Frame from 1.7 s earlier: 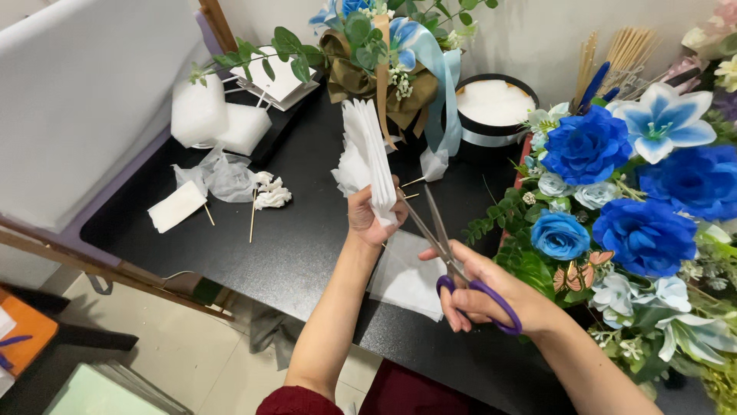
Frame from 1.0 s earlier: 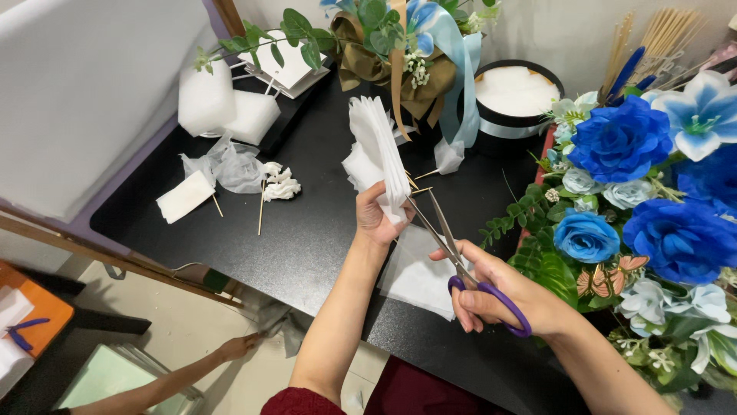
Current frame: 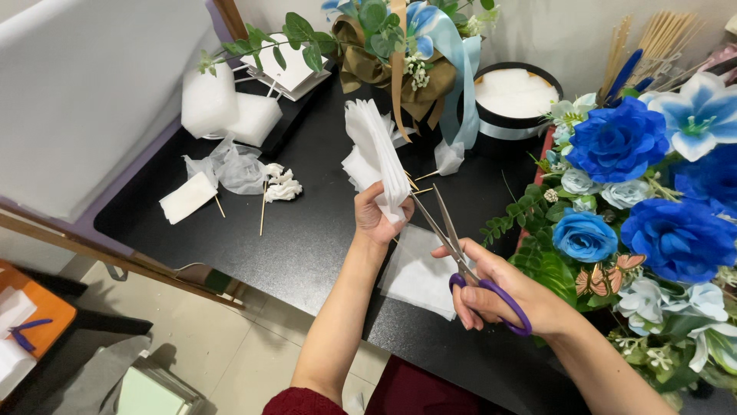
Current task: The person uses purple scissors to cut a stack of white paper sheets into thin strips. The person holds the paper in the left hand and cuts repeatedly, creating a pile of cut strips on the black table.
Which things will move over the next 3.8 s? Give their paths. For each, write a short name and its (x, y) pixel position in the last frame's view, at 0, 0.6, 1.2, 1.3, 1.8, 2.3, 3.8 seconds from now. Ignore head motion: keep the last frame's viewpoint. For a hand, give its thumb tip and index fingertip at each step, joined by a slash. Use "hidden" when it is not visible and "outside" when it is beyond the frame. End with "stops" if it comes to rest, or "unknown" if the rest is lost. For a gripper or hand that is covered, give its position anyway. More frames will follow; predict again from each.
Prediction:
purple-handled scissors: (462, 264) (458, 267) (458, 271) (458, 271) (455, 270) (453, 263) (443, 268)
folded stack of white paper: (377, 159) (371, 161) (368, 159) (368, 159) (383, 169) (393, 176) (401, 199)
left hand: (389, 183)/(393, 171) (380, 186)/(389, 169) (379, 184)/(383, 168) (379, 184)/(383, 167) (392, 190)/(391, 166) (409, 195)/(405, 170) (422, 204)/(419, 180)
right hand: (460, 295)/(429, 257) (454, 293)/(427, 260) (455, 297)/(427, 264) (457, 298)/(427, 264) (450, 295)/(424, 263) (446, 293)/(422, 246) (436, 313)/(434, 271)

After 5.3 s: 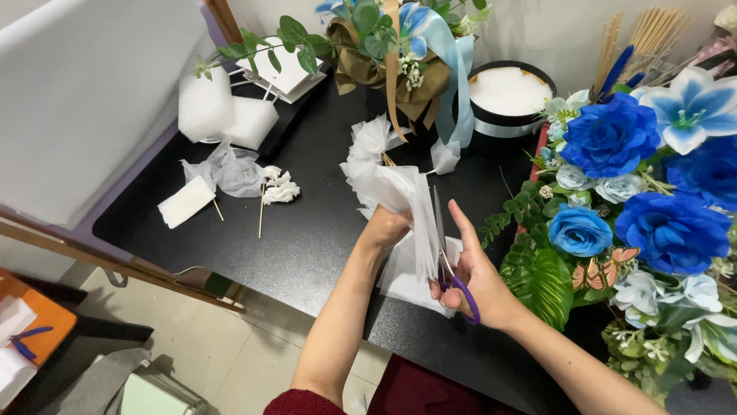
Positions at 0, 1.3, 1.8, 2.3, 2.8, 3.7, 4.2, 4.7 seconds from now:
purple-handled scissors: (446, 264) (460, 249) (465, 250) (458, 257) (432, 280) (434, 258) stops
folded stack of white paper: (405, 207) (416, 219) (418, 220) (371, 196) (345, 183) (354, 179) (349, 174) (348, 171)
left hand: (430, 214)/(428, 192) (441, 228)/(441, 209) (441, 231)/(442, 216) (382, 191)/(387, 187) (360, 185)/(357, 176) (370, 185)/(370, 177) (367, 187)/(367, 176) (369, 191)/(367, 177)
right hand: (446, 309)/(449, 203) (481, 307)/(444, 205) (488, 308)/(449, 204) (480, 307)/(439, 213) (438, 324)/(411, 235) (445, 298)/(419, 226) stops

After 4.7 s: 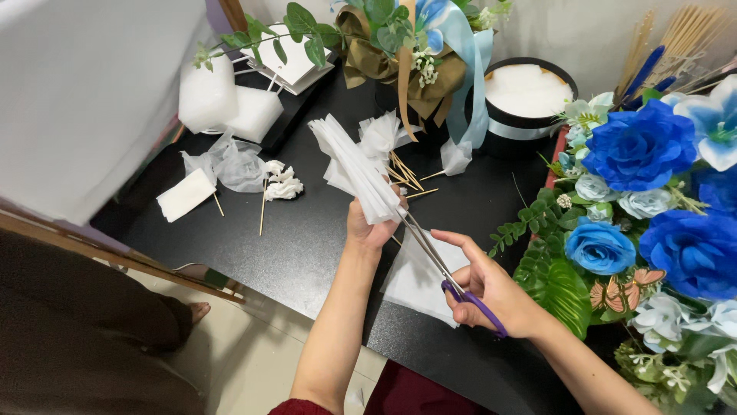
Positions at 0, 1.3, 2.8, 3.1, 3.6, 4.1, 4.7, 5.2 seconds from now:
folded stack of white paper: (356, 171) (361, 167) (364, 167) (361, 167) (375, 173) (392, 183) (396, 187) (399, 191)
left hand: (377, 193)/(375, 178) (386, 193)/(381, 176) (388, 193)/(382, 176) (387, 193)/(382, 176) (396, 197)/(389, 174) (406, 194)/(395, 167) (410, 197)/(400, 171) (418, 199)/(408, 173)

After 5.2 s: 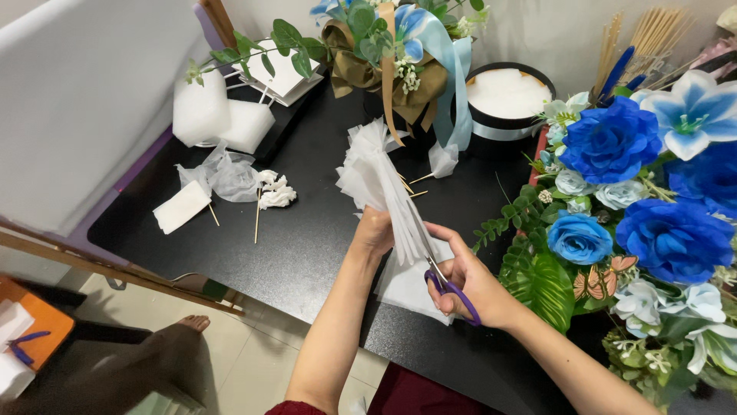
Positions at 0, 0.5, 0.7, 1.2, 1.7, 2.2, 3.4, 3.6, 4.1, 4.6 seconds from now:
purple-handled scissors: (434, 266) (435, 266) (437, 263) (442, 266) (445, 263) (449, 256) (468, 254) (448, 257) (423, 276) (420, 276)
folded stack of white paper: (388, 196) (394, 203) (399, 206) (409, 214) (408, 205) (415, 211) (411, 209) (367, 189) (342, 189) (344, 188)
left hand: (407, 203)/(396, 178) (415, 202)/(404, 176) (416, 205)/(406, 177) (422, 208)/(410, 180) (426, 211)/(412, 182) (429, 218)/(416, 191) (422, 208)/(417, 191) (406, 194)/(401, 181) (353, 190)/(352, 178) (352, 189)/(356, 181)
right hand: (441, 314)/(422, 230) (443, 314)/(426, 229) (442, 311)/(428, 225) (446, 313)/(432, 219) (448, 308)/(439, 213) (444, 294)/(447, 207) (471, 303)/(456, 210) (447, 303)/(436, 220) (416, 317)/(411, 242) (414, 314)/(408, 246)

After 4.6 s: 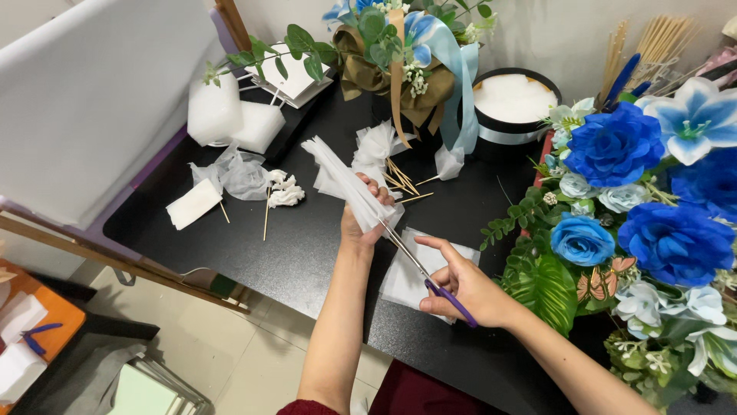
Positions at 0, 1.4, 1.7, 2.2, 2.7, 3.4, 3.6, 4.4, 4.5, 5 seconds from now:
purple-handled scissors: (425, 273) (437, 265) (438, 262) (438, 259) (438, 264) (439, 260) (442, 261) (447, 257) stops
folded stack of white paper: (352, 188) (378, 189) (383, 187) (389, 185) (392, 192) (403, 202) (406, 203) (422, 209) stops
left hand: (360, 188)/(364, 181) (387, 194)/(383, 179) (395, 196)/(388, 176) (404, 197)/(394, 172) (406, 201)/(397, 174) (418, 207)/(410, 180) (420, 211)/(411, 183) (433, 214)/(424, 187) (432, 213)/(422, 188) (430, 215)/(417, 189)
right hand: (418, 310)/(414, 245) (427, 297)/(427, 232) (428, 295)/(430, 231) (430, 295)/(432, 229) (439, 303)/(431, 228) (441, 304)/(432, 223) (443, 305)/(434, 221) (447, 299)/(440, 218) stops

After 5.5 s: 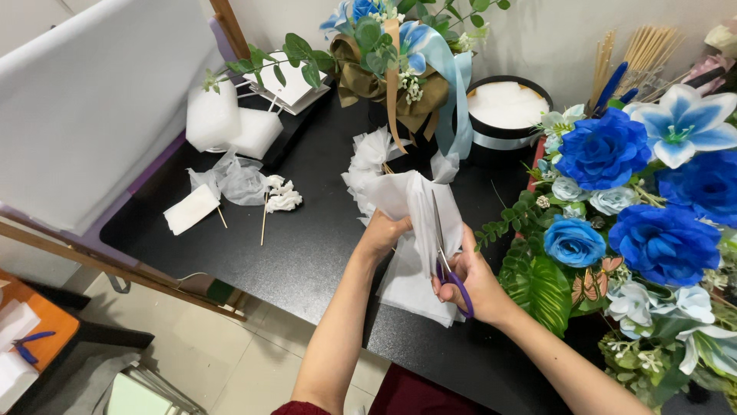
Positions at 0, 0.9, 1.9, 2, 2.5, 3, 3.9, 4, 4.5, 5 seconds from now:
purple-handled scissors: (443, 257) (439, 257) (448, 255) (449, 255) (463, 252) (461, 255) (461, 245) (462, 245) (461, 248) (459, 259)
folded stack of white paper: (419, 211) (419, 208) (416, 206) (414, 203) (421, 209) (424, 208) (424, 214) (425, 214) (424, 216) (420, 227)
left hand: (430, 219)/(418, 193) (429, 218)/(419, 191) (422, 211)/(408, 184) (419, 211)/(406, 186) (435, 218)/(422, 195) (434, 219)/(420, 194) (437, 232)/(431, 206) (435, 231)/(432, 209) (430, 226)/(428, 216) (433, 217)/(425, 230)
right hand: (439, 298)/(440, 217) (427, 294)/(443, 217) (453, 300)/(444, 215) (460, 300)/(442, 218) (477, 293)/(453, 214) (465, 285)/(448, 214) (464, 288)/(455, 214) (465, 287)/(454, 214) (462, 291)/(454, 219) (460, 302)/(453, 226)

